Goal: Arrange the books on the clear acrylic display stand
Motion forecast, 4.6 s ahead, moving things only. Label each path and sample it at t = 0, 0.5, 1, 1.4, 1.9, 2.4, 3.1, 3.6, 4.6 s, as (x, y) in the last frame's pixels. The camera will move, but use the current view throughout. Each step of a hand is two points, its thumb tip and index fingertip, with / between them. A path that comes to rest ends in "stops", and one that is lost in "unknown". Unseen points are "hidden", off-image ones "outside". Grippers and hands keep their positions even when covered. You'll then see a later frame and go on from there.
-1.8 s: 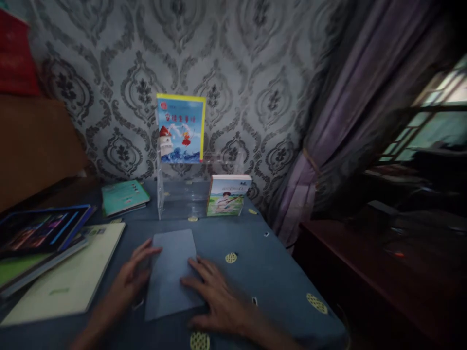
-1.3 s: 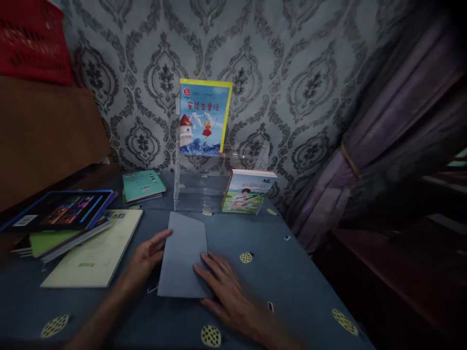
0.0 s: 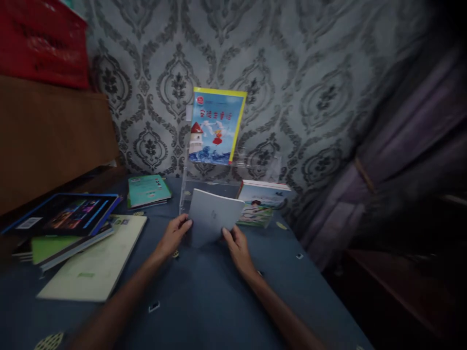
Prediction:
gray notebook: (212, 218) (259, 194) (262, 195) (267, 194) (262, 197) (258, 201) stops
left hand: (194, 221)/(193, 225) (235, 198)/(232, 201) (243, 199)/(237, 202) (250, 201)/(243, 205) (241, 202)/(239, 208) (237, 205)/(236, 210) (242, 198)/(248, 181) (243, 196)/(250, 184) (244, 196)/(244, 188)
right hand: (222, 228)/(219, 229) (266, 206)/(264, 205) (271, 205)/(270, 207) (276, 205)/(275, 203) (275, 209)/(275, 207) (272, 214)/(271, 218) (287, 204)/(292, 186) (287, 203)/(283, 187) (286, 190)/(278, 185)

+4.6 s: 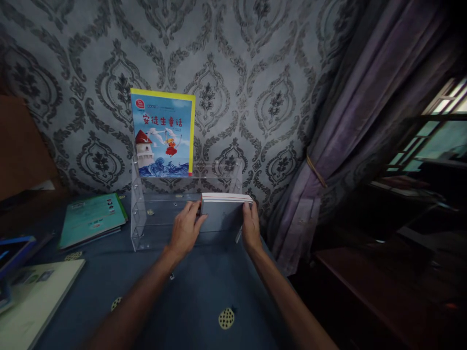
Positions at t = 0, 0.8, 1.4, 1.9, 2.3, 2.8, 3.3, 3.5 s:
left hand: (204, 214)/(205, 204) (200, 227)/(200, 227) (194, 227)/(198, 223) (189, 233)/(196, 231) (193, 238)/(197, 240) (196, 240)/(198, 235) (195, 234)/(198, 215) (194, 234)/(198, 215)
right hand: (247, 203)/(240, 196) (239, 233)/(239, 222) (238, 238)/(240, 224) (235, 239)/(239, 227) unknown

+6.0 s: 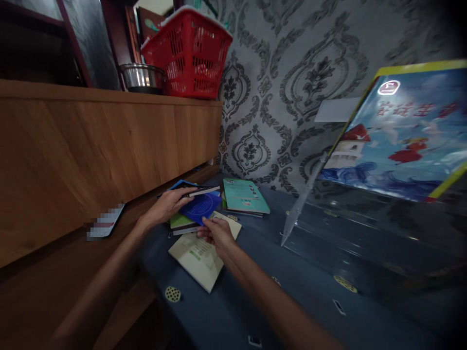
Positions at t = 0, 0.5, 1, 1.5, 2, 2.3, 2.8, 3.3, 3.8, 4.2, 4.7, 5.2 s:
blue booklet with white lettering: (202, 207) (221, 234) (234, 257) (291, 276) (304, 346) (305, 347) stops
black book with colorful pictures: (191, 190) (189, 203) (199, 204) stops
left hand: (194, 196)/(199, 188) (202, 225)/(204, 207) (219, 273)/(238, 264) (263, 278)/(269, 274) (276, 301)/(280, 282) (281, 307)/(282, 289) (285, 305)/(279, 288) (297, 331)/outside outside outside outside/(272, 303) (282, 285)/(266, 257)
right hand: (197, 214)/(206, 223) (236, 257)/(243, 264) (264, 287)/(268, 289) (362, 312)/(311, 286) outside/(336, 341) (290, 311)/(277, 278) (331, 317)/(310, 286) (342, 317)/(320, 287) (332, 314)/(317, 288) (313, 323)/(312, 289) (311, 324)/(310, 290) (309, 340)/(315, 307)

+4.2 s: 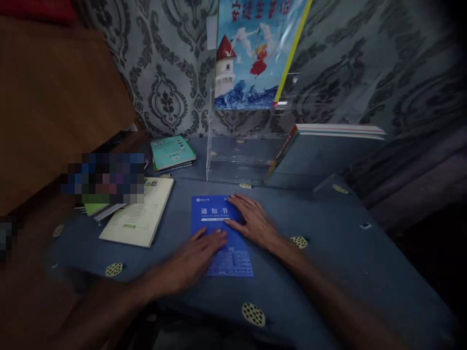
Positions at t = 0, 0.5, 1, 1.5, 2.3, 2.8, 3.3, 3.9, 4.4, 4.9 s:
blue booklet with white lettering: (219, 234) (219, 234) (219, 234) (222, 243) (254, 216) (262, 191) (332, 151) (348, 163) (340, 155) (333, 160)
left hand: (211, 256)/(231, 241) (203, 259)/(201, 223) (200, 208)/(192, 194) (193, 201)/(187, 196) (243, 209)/(229, 205) (243, 200)/(233, 203) (280, 164)/(280, 165) (301, 159)/(301, 165) (293, 163)/(289, 172) (288, 167)/(284, 173)
right hand: (225, 219)/(225, 199) (224, 220)/(224, 201) (221, 231)/(226, 209) (222, 232)/(226, 208) (279, 208)/(272, 205) (290, 201)/(284, 204) (346, 160)/(339, 164) (376, 157)/(358, 161) (366, 163)/(358, 163) (357, 170)/(351, 171)

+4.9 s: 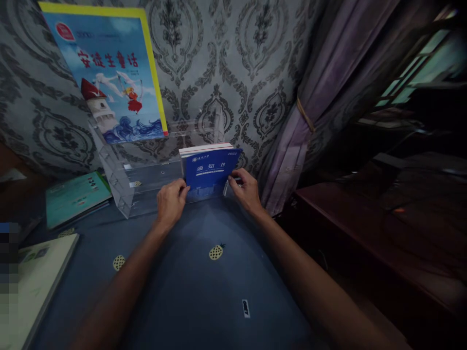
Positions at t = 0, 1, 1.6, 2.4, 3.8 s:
blue booklet with white lettering: (209, 175) (209, 180) (207, 177) (205, 176) (199, 172)
left hand: (188, 186)/(187, 192) (189, 188)/(188, 193) (185, 185)/(186, 194) (188, 181)/(184, 179) (167, 156)/(172, 150)
right hand: (230, 177)/(228, 178) (229, 180)/(227, 182) (228, 179)/(225, 183) (231, 167)/(231, 164) (235, 140)/(225, 143)

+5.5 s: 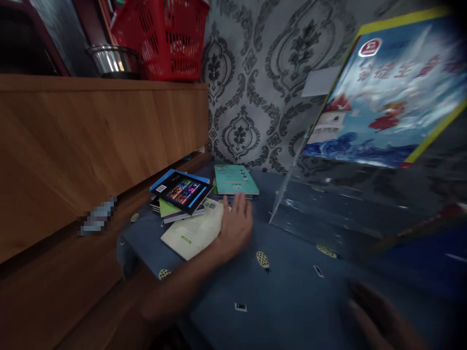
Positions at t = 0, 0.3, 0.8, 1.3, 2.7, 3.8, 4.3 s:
teal book: (235, 180) (235, 180) (235, 180) (235, 180) (236, 178) (240, 229) (281, 331)
left hand: (247, 218)/(248, 202) (209, 204)/(210, 189) (203, 203)/(200, 190) (198, 203)/(200, 192) (234, 192)/(237, 185) (240, 260)/(246, 246) outside

